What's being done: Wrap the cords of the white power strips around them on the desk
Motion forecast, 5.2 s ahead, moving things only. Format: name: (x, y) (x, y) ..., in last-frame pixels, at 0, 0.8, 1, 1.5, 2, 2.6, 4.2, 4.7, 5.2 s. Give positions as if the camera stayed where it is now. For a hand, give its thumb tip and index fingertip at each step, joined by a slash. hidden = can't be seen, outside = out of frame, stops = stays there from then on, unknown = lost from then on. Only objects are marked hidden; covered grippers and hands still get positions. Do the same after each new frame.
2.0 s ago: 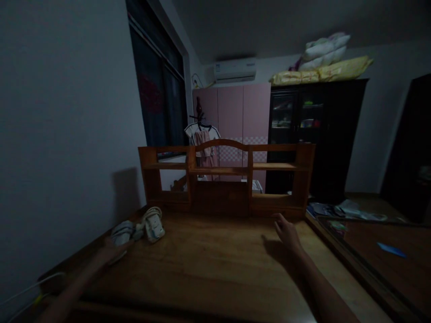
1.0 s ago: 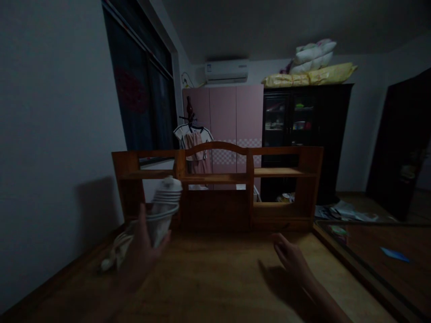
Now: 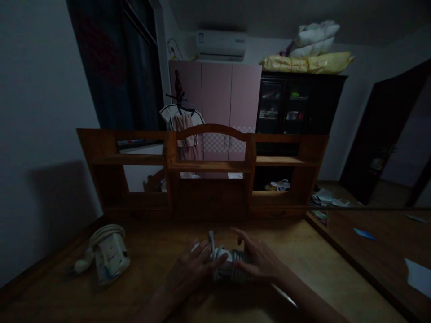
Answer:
white power strip with blue sockets and grey cord: (219, 262) (229, 236) (237, 226) (233, 238) (224, 258) (224, 264) (224, 263) (224, 262) (226, 266)
left hand: (205, 261)/(226, 257) (201, 247)/(203, 223) (200, 245)/(198, 220) (199, 240)/(194, 223) unknown
right hand: (238, 265)/(235, 230) (240, 247)/(239, 239) (250, 231)/(242, 235) (250, 236)/(238, 230) (245, 256)/(234, 236) (240, 262)/(239, 246) unknown

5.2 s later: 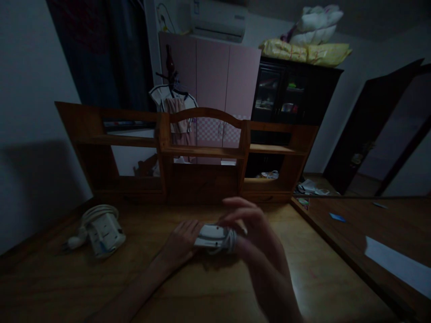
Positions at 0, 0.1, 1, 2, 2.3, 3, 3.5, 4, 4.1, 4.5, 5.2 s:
white power strip with blue sockets and grey cord: (217, 240) (218, 240) (213, 241) (204, 232) (203, 225) (188, 212) (206, 239) (213, 248) (208, 234) (185, 210) (200, 217)

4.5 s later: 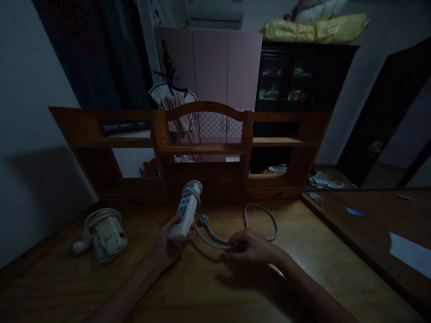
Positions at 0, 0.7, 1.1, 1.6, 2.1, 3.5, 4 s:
white power strip with blue sockets and grey cord: (185, 213) (201, 220) (179, 212) (196, 219) (211, 270) (185, 209) (188, 211)
left hand: (184, 217)/(195, 216) (195, 226)/(205, 233) (177, 214)/(187, 212) (187, 227)/(198, 238) (188, 272)/(207, 264) (183, 217)/(197, 212) (185, 219)/(200, 216)
right hand: (232, 254)/(232, 254) (257, 206)/(256, 209) (247, 214)/(243, 212) (243, 220)/(240, 205) (225, 249)/(219, 239) (248, 215)/(243, 212) (244, 220)/(239, 218)

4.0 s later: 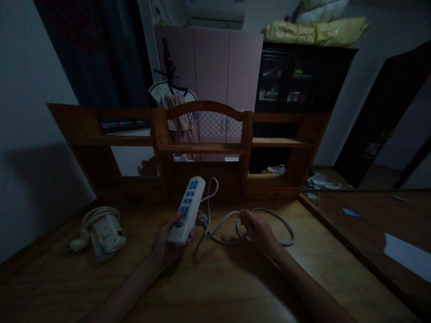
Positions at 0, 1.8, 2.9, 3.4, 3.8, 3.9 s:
white power strip with blue sockets and grey cord: (187, 210) (188, 210) (189, 210) (191, 213) (194, 208) (197, 207)
left hand: (184, 217)/(199, 215) (185, 217)/(198, 217) (186, 218)/(199, 218) (188, 220)/(201, 220) (193, 223)/(203, 223) (197, 224)/(206, 222)

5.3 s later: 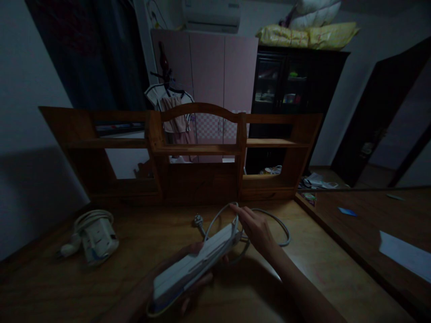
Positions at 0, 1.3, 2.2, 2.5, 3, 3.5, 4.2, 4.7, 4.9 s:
white power strip with blue sockets and grey cord: (197, 263) (191, 253) (170, 231) (170, 227) (177, 234) (188, 233) (201, 244) (211, 254) (208, 246)
right hand: (241, 217)/(232, 206) (233, 219)/(230, 217) (227, 224)/(223, 224) (233, 220)/(229, 221) (234, 225)/(230, 219) (218, 246)/(223, 245) (219, 251)/(227, 242) (230, 231)/(235, 240) (225, 228)/(231, 240)

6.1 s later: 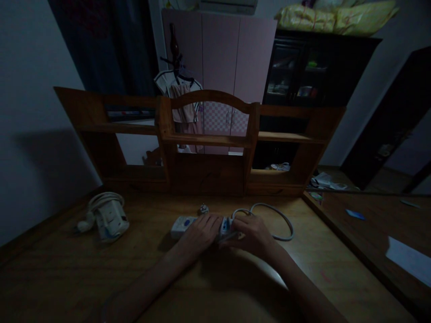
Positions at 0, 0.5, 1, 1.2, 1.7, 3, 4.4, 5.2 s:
white power strip with blue sockets and grey cord: (205, 228) (216, 240) (218, 235) (207, 210) (200, 229) (211, 228) (205, 208) (216, 223)
left hand: (216, 230)/(223, 220) (225, 244)/(236, 234) (218, 240)/(226, 221) (214, 218)/(207, 198) (215, 217)/(213, 203) (217, 245)/(215, 200) (209, 215)/(206, 192) (210, 230)/(233, 226)
right hand: (224, 245)/(234, 234) (238, 234)/(239, 228) (237, 221)/(233, 227) (231, 221)/(229, 219) (230, 228)/(231, 228) (235, 222)/(231, 216) (236, 215)/(238, 218) (237, 229)/(245, 227)

